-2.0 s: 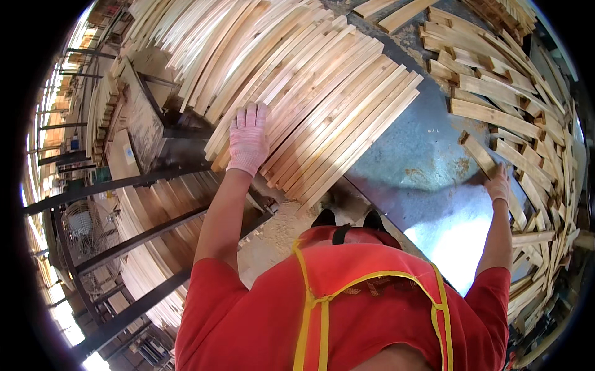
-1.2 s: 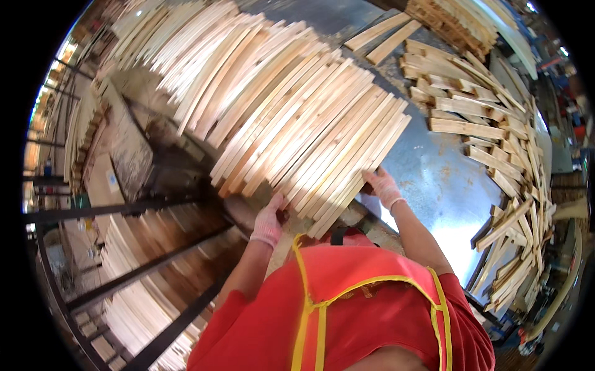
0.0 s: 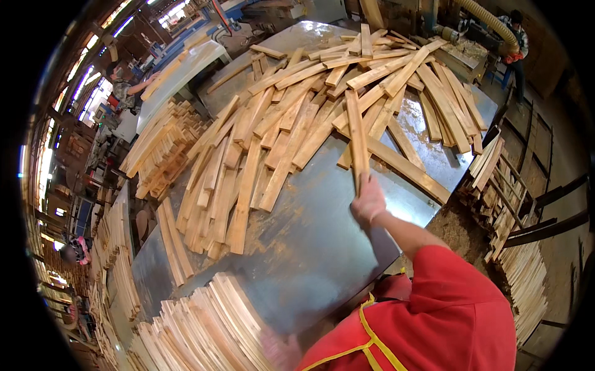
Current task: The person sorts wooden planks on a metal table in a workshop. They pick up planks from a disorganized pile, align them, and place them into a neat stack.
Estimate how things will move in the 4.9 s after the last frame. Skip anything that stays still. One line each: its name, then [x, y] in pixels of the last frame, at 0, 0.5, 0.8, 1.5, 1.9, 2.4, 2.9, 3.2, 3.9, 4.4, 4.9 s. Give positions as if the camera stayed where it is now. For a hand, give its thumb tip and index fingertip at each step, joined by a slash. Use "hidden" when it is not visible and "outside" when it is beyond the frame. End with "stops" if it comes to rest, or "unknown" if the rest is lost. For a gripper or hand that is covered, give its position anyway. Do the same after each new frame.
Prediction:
pale wooden plank: [357, 139] [305, 231] [281, 272] [256, 325] [261, 328] [261, 328] [261, 328] [261, 328] hidden hidden hidden
pale wooden plank: [400, 165] [364, 150] [323, 230] [264, 320] [267, 324] [267, 324] [267, 324] [267, 324] hidden hidden hidden
pale wooden plank: [409, 70] [409, 70] [409, 70] [339, 166] [325, 243] [316, 262] [281, 285] [276, 296] [257, 282] hidden hidden
pale wooden plank: hidden [361, 88] [361, 88] [361, 88] [361, 88] [345, 163] [301, 266] [296, 282] [266, 300] hidden hidden
pale wooden plank: hidden hidden [319, 134] [319, 134] [319, 134] [315, 207] [261, 262] [266, 285] [258, 311] hidden hidden
pale wooden plank: hidden hidden hidden [318, 142] [318, 142] [338, 189] [349, 204] [349, 204] [349, 204] [358, 195] [297, 253]
pale wooden plank: hidden hidden hidden hidden [400, 98] [400, 98] [400, 98] [400, 98] [400, 98] [394, 101] [309, 249]
left hand: [291, 341]/[267, 333] [320, 283]/[296, 273] [313, 313]/[301, 306] [295, 340]/[268, 337] [336, 282]/[308, 267] [336, 310]/[331, 299] [309, 297]/[294, 293] [309, 306]/[294, 300] [291, 315]/[263, 308] [332, 256]/[311, 240] [331, 299]/[326, 292]
right hand: [349, 205]/[358, 181] [386, 178]/[387, 154] [326, 242]/[325, 227] [315, 257]/[294, 248] [315, 221]/[297, 215] [354, 176]/[337, 163] [304, 269]/[302, 256] [287, 274]/[293, 269] [364, 157]/[362, 140] [386, 111]/[388, 114] [334, 298]/[333, 269]

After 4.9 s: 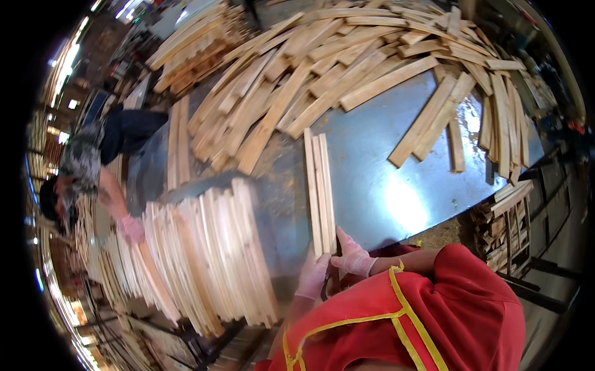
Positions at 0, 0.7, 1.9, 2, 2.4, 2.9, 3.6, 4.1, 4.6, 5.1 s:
pale wooden plank: [313, 193] [264, 237] hidden hidden hidden hidden hidden hidden hidden hidden
pale wooden plank: [326, 193] [277, 238] hidden hidden hidden hidden hidden hidden hidden hidden
pale wooden plank: [421, 121] [421, 121] [342, 194] [330, 207] [272, 254] [286, 216] hidden hidden hidden hidden
pale wooden plank: [444, 116] [444, 116] [358, 192] [344, 208] [282, 253] [298, 217] hidden hidden hidden hidden
pale wooden plank: [454, 134] [454, 134] [454, 134] [454, 134] [454, 134] [408, 144] [494, 104] [465, 136] [355, 172] [299, 230]
bunch of pale wooden planks: [505, 125] [505, 125] [505, 125] [505, 125] [505, 125] [509, 123] [503, 128] [472, 157] [396, 163] [373, 163]
pale wooden plank: hidden hidden hidden hidden hidden hidden hidden [475, 178] [416, 166] [403, 156]
left hand: [325, 254]/[321, 244] [342, 247]/[324, 223] [360, 274]/[353, 259] [353, 278]/[345, 266] [326, 279]/[297, 266] [399, 217]/[386, 192] [493, 132]/[480, 129] [439, 175]/[435, 168] [364, 235]/[341, 221] [317, 261]/[286, 252]
right hand: [329, 255]/[339, 223] [349, 178]/[350, 171] [345, 220]/[344, 205] [337, 228]/[337, 212] [295, 254]/[290, 244] [502, 126]/[506, 124] [511, 137]/[510, 143] [439, 211]/[441, 199] [403, 201]/[405, 189] [320, 260]/[313, 237]

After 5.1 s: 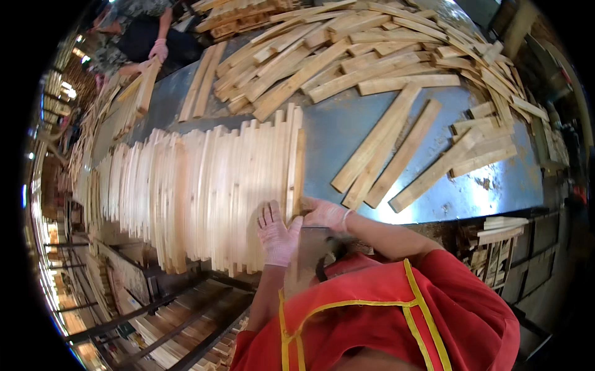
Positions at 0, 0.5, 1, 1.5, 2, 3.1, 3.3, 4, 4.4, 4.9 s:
bunch of pale wooden planks: [377, 144] [385, 126] [366, 158] [296, 182] [305, 195] [305, 195] [305, 195] [308, 187] [306, 178] [293, 185]
pale wooden plank: [404, 153] [404, 153] [404, 153] [404, 153] [404, 145] [325, 194] [327, 191] [322, 190] [318, 183] [306, 183]
pale wooden plank: [435, 170] [430, 166] [393, 159] [313, 189] [313, 194] [313, 194] [318, 194] hidden hidden hidden
pale wooden plank: [483, 160] [483, 160] [483, 160] [483, 160] [477, 163] [334, 187] [333, 185] [333, 185] [329, 177] [315, 180]
left hand: [298, 221]/[271, 204] [369, 195]/[348, 160] [349, 220]/[337, 202] [323, 237]/[305, 216] [384, 206]/[374, 175] [296, 276]/[292, 273] [302, 267]/[300, 259] [288, 241]/[265, 230] [312, 210]/[294, 193] [259, 186]/[248, 172]
right hand: [301, 220]/[302, 198] [424, 167]/[445, 155] [388, 173]/[395, 157] [350, 187]/[347, 173] [483, 161]/[495, 170] [341, 186]/[341, 170] [349, 184]/[353, 165] [318, 148]/[308, 137] [324, 166]/[308, 145] [311, 199]/[325, 174]

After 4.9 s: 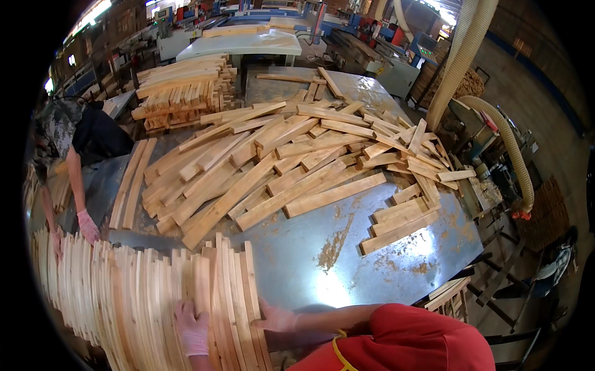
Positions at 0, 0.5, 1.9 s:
pale wooden plank: [246, 308] [246, 308] [239, 279]
pale wooden plank: [256, 304] [256, 304] [256, 327]
left hand: [200, 313]/[187, 298] [218, 336]/[196, 317] [237, 318]/[228, 310]
right hand: [255, 323]/[264, 295] [255, 324]/[265, 298] [284, 303]/[274, 282]

